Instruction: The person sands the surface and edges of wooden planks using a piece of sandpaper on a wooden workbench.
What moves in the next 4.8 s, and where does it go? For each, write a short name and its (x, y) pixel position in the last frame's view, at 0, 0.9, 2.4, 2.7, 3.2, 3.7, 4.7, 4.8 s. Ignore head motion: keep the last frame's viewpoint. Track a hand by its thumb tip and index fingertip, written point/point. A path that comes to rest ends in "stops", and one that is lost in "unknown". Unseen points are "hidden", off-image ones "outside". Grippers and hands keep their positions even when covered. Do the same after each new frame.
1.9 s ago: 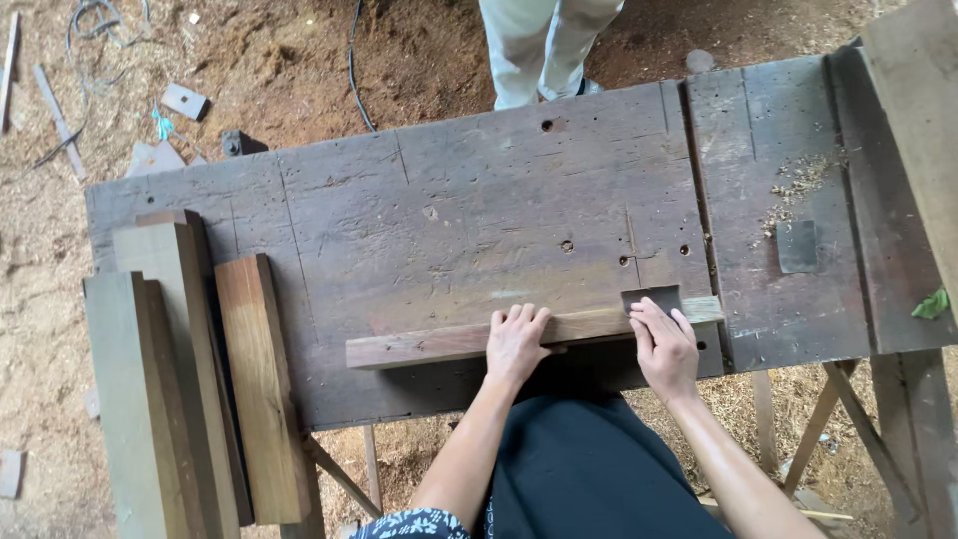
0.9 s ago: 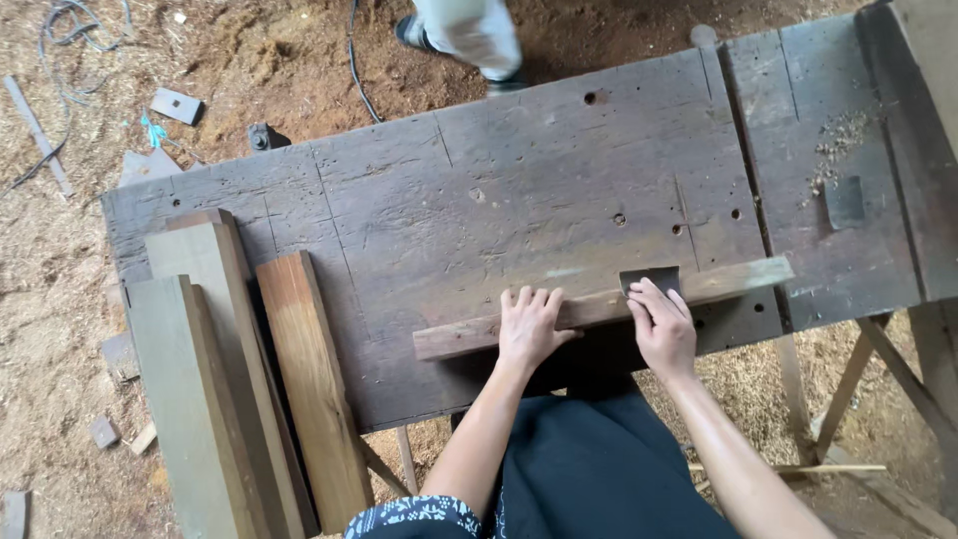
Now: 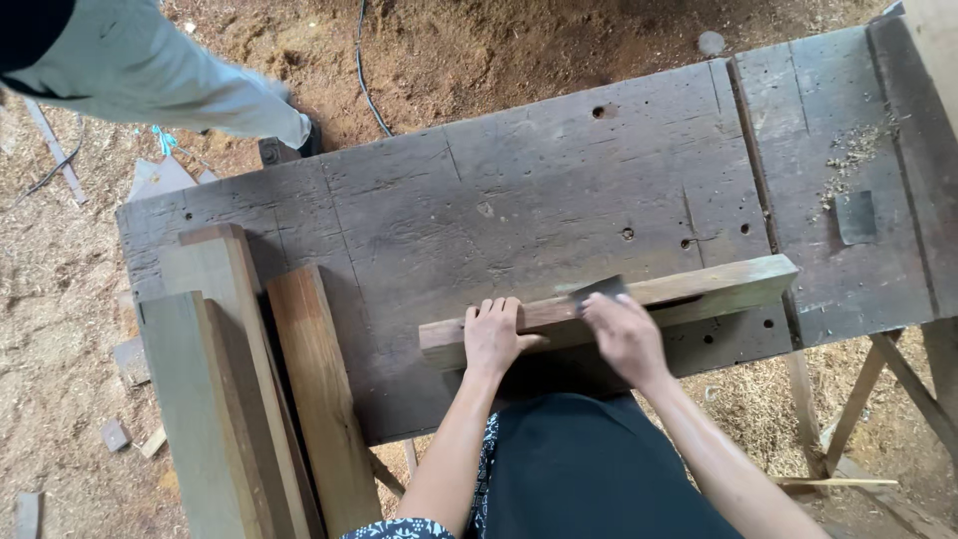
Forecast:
dark piece of sandpaper: (599, 293) (583, 292) (613, 292) (619, 290) (583, 299) (571, 299) (533, 321) (552, 301)
left hand: (544, 341)/(515, 310) (535, 340)/(512, 305) (539, 345)/(510, 313) (537, 344)/(509, 314) (535, 347)/(511, 311) (520, 343)/(497, 308) (499, 348)/(474, 316) (495, 356)/(471, 314)
right hand: (590, 318)/(587, 309) (584, 312)/(576, 310) (611, 305)/(598, 302) (609, 299)/(605, 293) (581, 321)/(574, 310) (567, 319)/(561, 314) (528, 347)/(525, 339) (548, 319)/(545, 313)

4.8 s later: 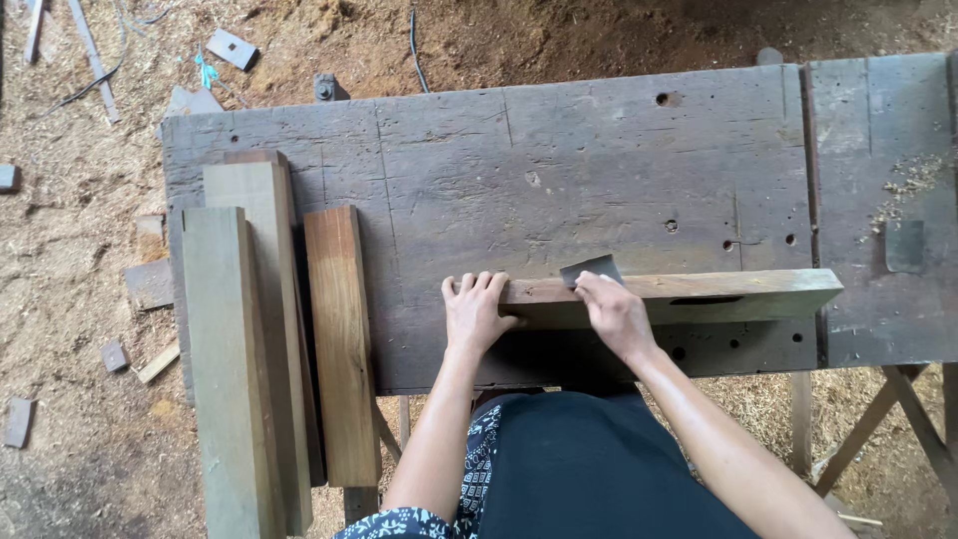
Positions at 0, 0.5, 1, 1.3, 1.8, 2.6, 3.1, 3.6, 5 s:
wooden plank with a knot hole: (647, 299) (656, 302) (657, 303) (655, 300) (654, 300) (655, 293) (652, 302) (653, 295) (637, 281)
dark piece of sandpaper: (590, 274) (545, 283) (504, 291) (500, 284) (497, 285) (528, 276) (549, 281) (514, 277) (638, 267)
left hand: (520, 322)/(503, 276) (498, 317)/(488, 279) (497, 321)/(472, 255) (500, 321)/(460, 247) (496, 315)/(483, 267) (498, 311)/(479, 278) (492, 315)/(478, 283) (489, 311)/(476, 278) (482, 316)/(477, 271)
right hand: (583, 292)/(581, 286) (543, 308)/(539, 302) (507, 312)/(498, 308) (508, 300)/(496, 295) (491, 312)/(483, 305) (510, 299)/(506, 281) (538, 296)/(527, 287) (503, 296)/(493, 285) (626, 278)/(620, 266)

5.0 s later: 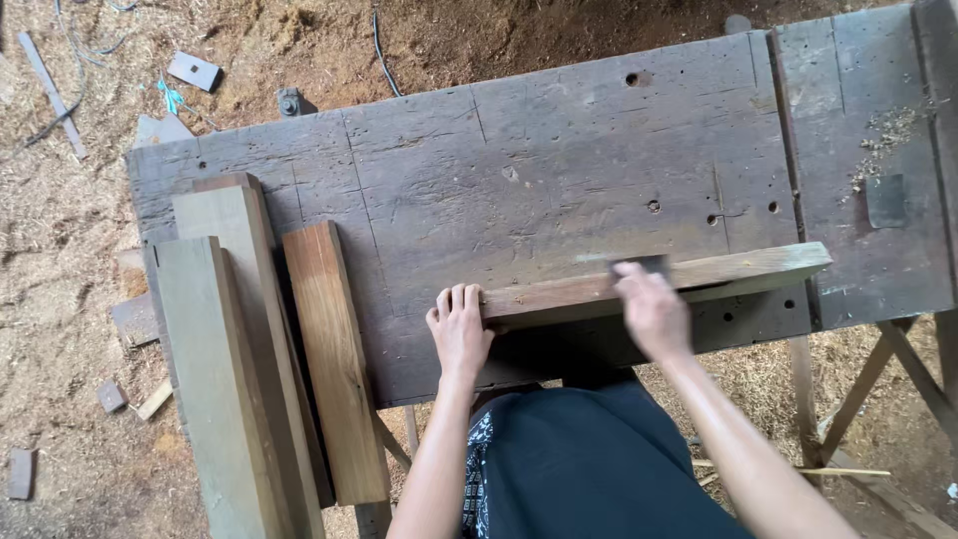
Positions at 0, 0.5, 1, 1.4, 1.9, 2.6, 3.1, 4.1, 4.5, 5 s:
wooden plank with a knot hole: (638, 284) (643, 285) (653, 298) (653, 300) (658, 306) (653, 300) (661, 301) (651, 326) stops
dark piece of sandpaper: (638, 271) (590, 277) (536, 292) (530, 294) (502, 305) (545, 294) (548, 298) (579, 310) stops
left hand: (486, 333)/(477, 289) (492, 331)/(479, 288) (496, 335)/(486, 290) (491, 338)/(476, 293) (491, 334)/(475, 290) (494, 335)/(476, 294) (522, 351)/(494, 287) (520, 363)/(499, 313) (515, 370)/(512, 309) (519, 376)/(483, 329)
right hand: (626, 283)/(619, 271) (573, 295)/(569, 294) (526, 314)/(523, 296) (516, 314)/(513, 302) (489, 322)/(483, 308) (528, 311)/(529, 294) (552, 327)/(550, 292) (608, 333)/(563, 306) (584, 340)/(573, 312) (581, 347)/(566, 313)

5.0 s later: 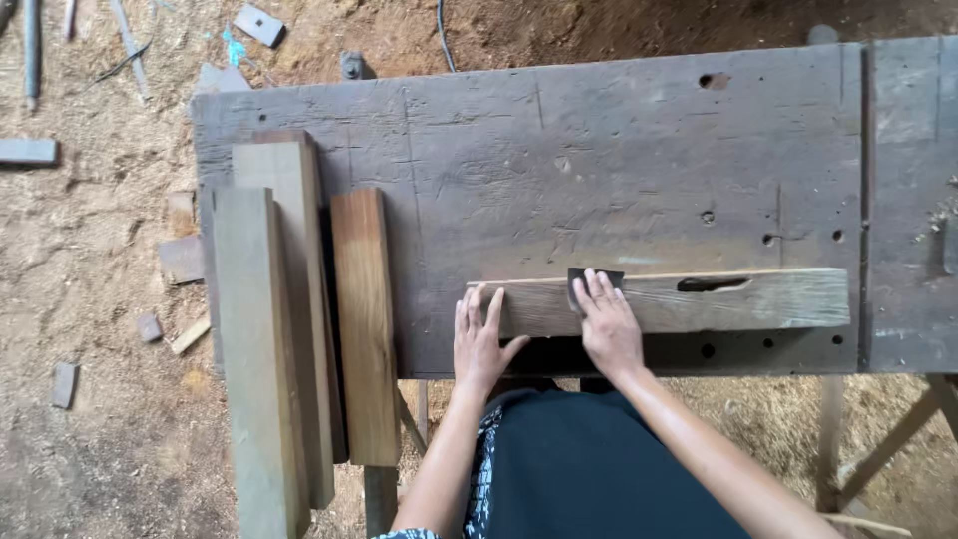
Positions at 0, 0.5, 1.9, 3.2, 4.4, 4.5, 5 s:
wooden plank with a knot hole: (656, 302) (665, 305) (665, 309) (634, 289) (637, 287) (638, 286) (630, 288)
dark piece of sandpaper: (594, 286) (534, 298) (540, 295) (575, 282) (655, 269) (581, 281) (590, 301)
left hand: (525, 337)/(496, 286) (517, 334)/(501, 287) (498, 334)/(489, 275) (480, 331)/(465, 265) (530, 329)/(494, 269) stops
right hand: (590, 316)/(579, 281) (541, 328)/(521, 300) (538, 322)/(523, 296) (582, 311)/(562, 285) (630, 286)/(627, 261) (583, 302)/(572, 278) (596, 323)/(584, 310)

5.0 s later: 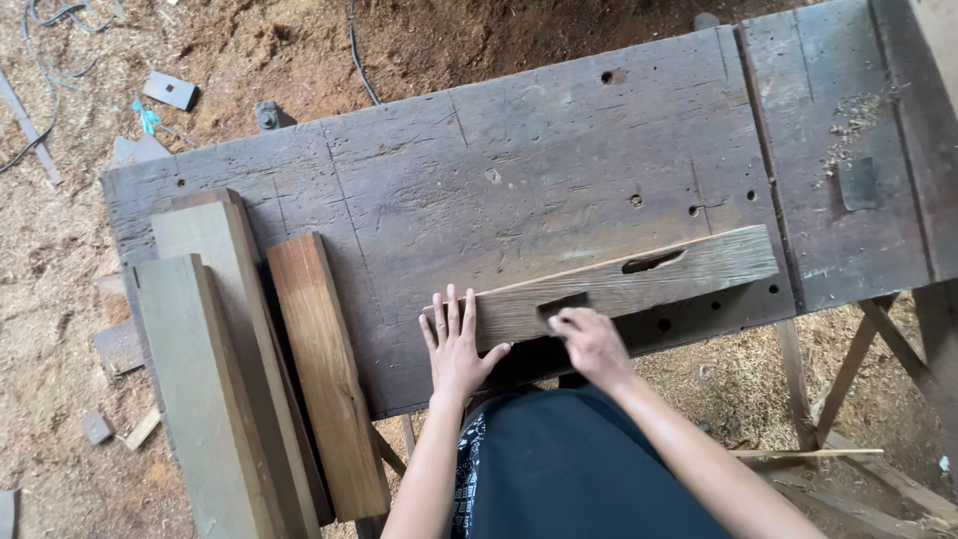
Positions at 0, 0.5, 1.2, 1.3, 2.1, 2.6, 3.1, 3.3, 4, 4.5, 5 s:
dark piece of sandpaper: (564, 311) (664, 281) (660, 258) (647, 260) (683, 254) (653, 267) (741, 249) (688, 259) (740, 269) (697, 275) (743, 237)
left hand: (509, 347)/(467, 290) (552, 326)/(535, 276) (578, 310)/(558, 265) (586, 314)/(560, 266) (589, 314)/(553, 262) (593, 321)/(558, 264) (579, 340)/(561, 271) (577, 338)/(562, 271) (572, 338)/(556, 272) stops
right hand: (574, 333)/(560, 322) (642, 297)/(638, 287) (645, 292)/(632, 271) (632, 298)/(616, 278) (670, 275)/(662, 257) (648, 290)/(633, 274) (721, 264)/(714, 255) (682, 274)/(675, 263) (711, 289)/(702, 273) (693, 290)/(678, 282) (722, 258)/(717, 253)

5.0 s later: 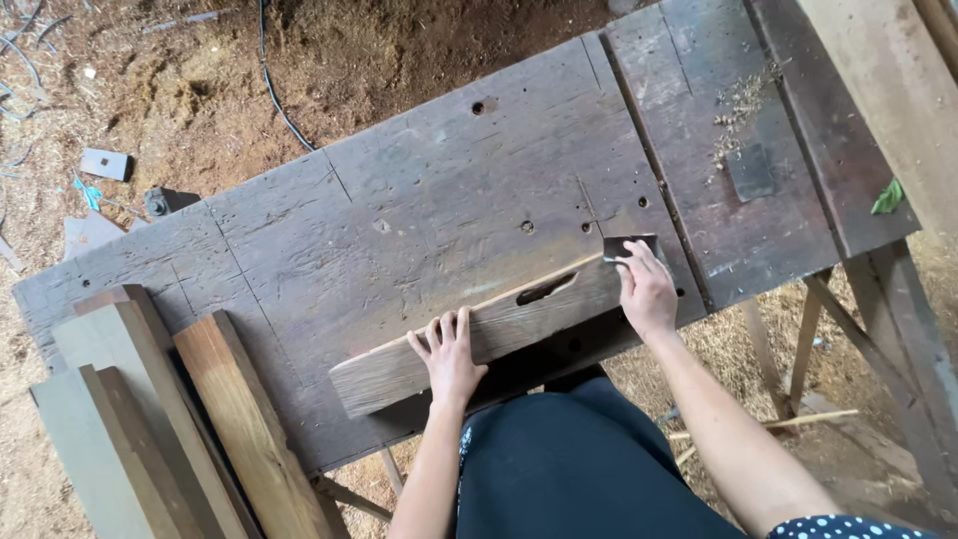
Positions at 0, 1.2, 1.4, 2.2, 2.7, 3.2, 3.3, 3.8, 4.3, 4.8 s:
wooden plank with a knot hole: (500, 329) (527, 323) (518, 328) (513, 331) (527, 327) (524, 336) (515, 340) (408, 415) (295, 473) (281, 475)
dark piece of sandpaper: (630, 250) (503, 260) (520, 268) stops
left hand: (483, 370)/(462, 307) (482, 375)/(460, 308) (477, 377)/(459, 311) (467, 375)/(458, 308) (488, 361)/(486, 304) (491, 383)/(468, 331) (485, 387)/(456, 341) (434, 472)/(362, 456) (345, 506)/(273, 512) (335, 496)/(263, 513)
right hand: (618, 270)/(615, 264) (501, 296)/(492, 274) (515, 322)/(512, 284) (573, 349)/(546, 287) (577, 347)/(557, 287) (571, 349)/(533, 293) (566, 347)/(521, 295) (448, 387)/(370, 386) (321, 443)/(243, 462) (297, 439)/(229, 460)

